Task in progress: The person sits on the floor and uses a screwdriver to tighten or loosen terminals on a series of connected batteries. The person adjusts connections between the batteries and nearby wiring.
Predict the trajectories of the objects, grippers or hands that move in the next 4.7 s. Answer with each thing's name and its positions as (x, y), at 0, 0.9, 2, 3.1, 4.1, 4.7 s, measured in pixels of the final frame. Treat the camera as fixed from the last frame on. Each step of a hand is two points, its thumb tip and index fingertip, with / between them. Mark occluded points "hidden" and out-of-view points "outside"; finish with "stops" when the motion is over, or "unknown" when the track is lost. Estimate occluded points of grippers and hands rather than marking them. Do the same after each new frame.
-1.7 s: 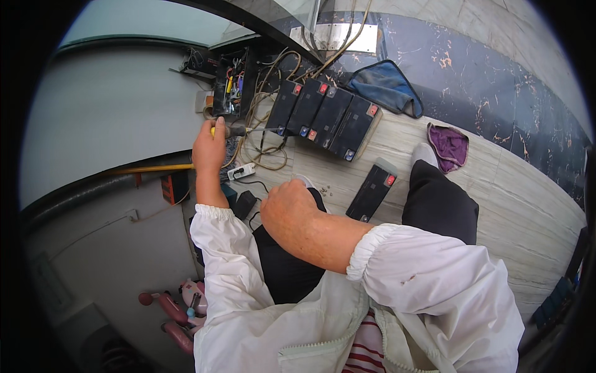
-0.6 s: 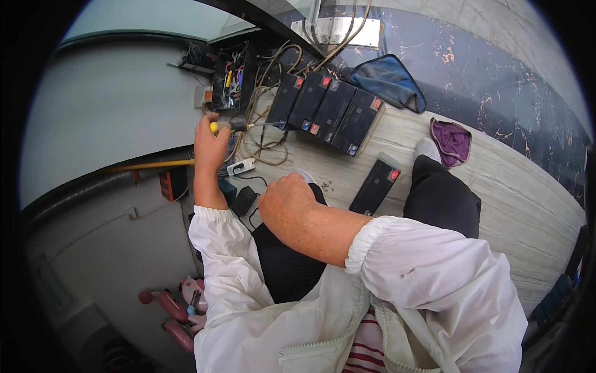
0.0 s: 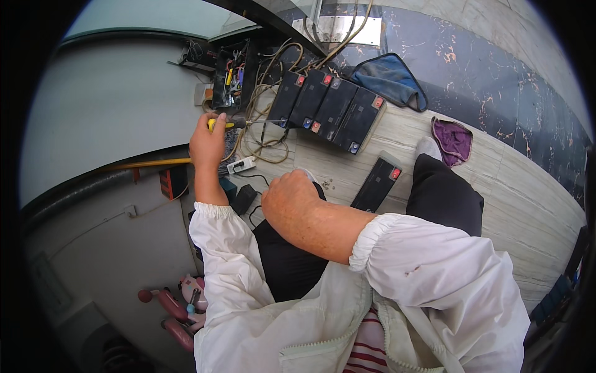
yellow and gray screwdriver: (241, 122) (242, 123) (191, 136) (261, 94) (265, 76) (257, 78)
left hand: (223, 117)/(214, 116) (228, 118)/(217, 120) (152, 152)/(167, 153) (247, 100)/(238, 94) (248, 69)/(236, 69) (243, 71)/(236, 63)
right hand: (290, 218)/(281, 200) (289, 216)/(281, 199) (249, 78)/(256, 76) (292, 195)/(288, 189) (285, 178)/(291, 165) (274, 184)/(283, 163)

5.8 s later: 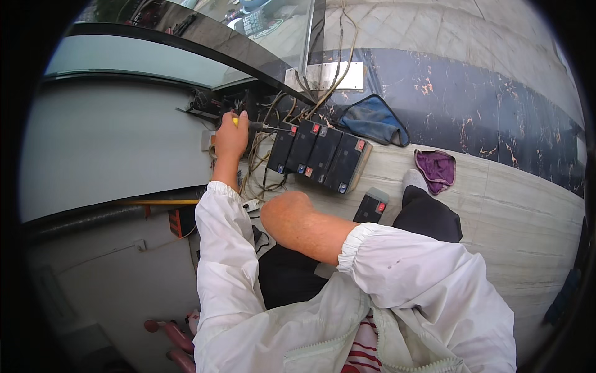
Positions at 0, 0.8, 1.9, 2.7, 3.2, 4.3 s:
right hand: (286, 231)/(283, 225) (281, 230)/(278, 226) (275, 237)/(269, 227) (277, 236)/(270, 227) (278, 231)/(274, 227) (276, 239)/(268, 227)

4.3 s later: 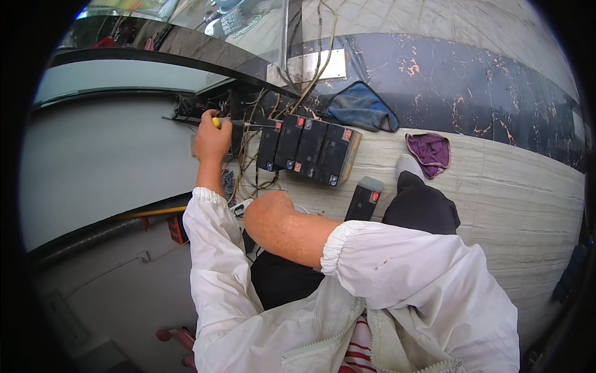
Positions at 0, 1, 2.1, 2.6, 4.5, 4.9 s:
yellow and gray screwdriver: (242, 124) (247, 122) (246, 123) (247, 124) (247, 126) (231, 146)
left hand: (228, 112)/(217, 115) (231, 112)/(223, 115) (227, 113)/(217, 116) (228, 115)/(218, 118) (232, 117)/(221, 125) (190, 148)/(198, 160)
right hand: (272, 237)/(265, 226) (273, 235)/(265, 223) (269, 235)/(263, 225) (268, 236)/(263, 225) (269, 237)/(262, 225) (275, 213)/(272, 207)

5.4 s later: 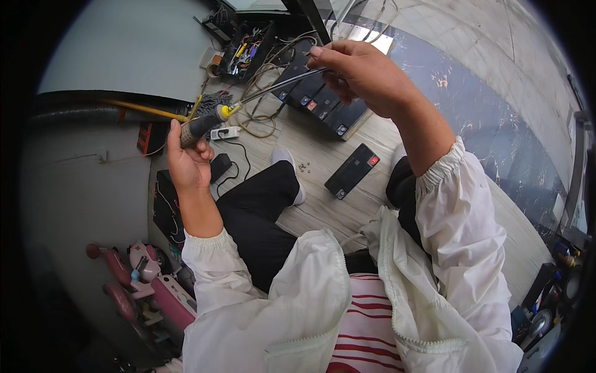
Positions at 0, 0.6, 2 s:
yellow and gray screwdriver: (233, 108) (211, 134) (288, 162)
left hand: (172, 122)/(192, 128) (175, 134)/(186, 140) (273, 163)/(278, 156)
right hand: (317, 49)/(316, 69) (320, 143)/(324, 148) (417, 151)/(419, 140)

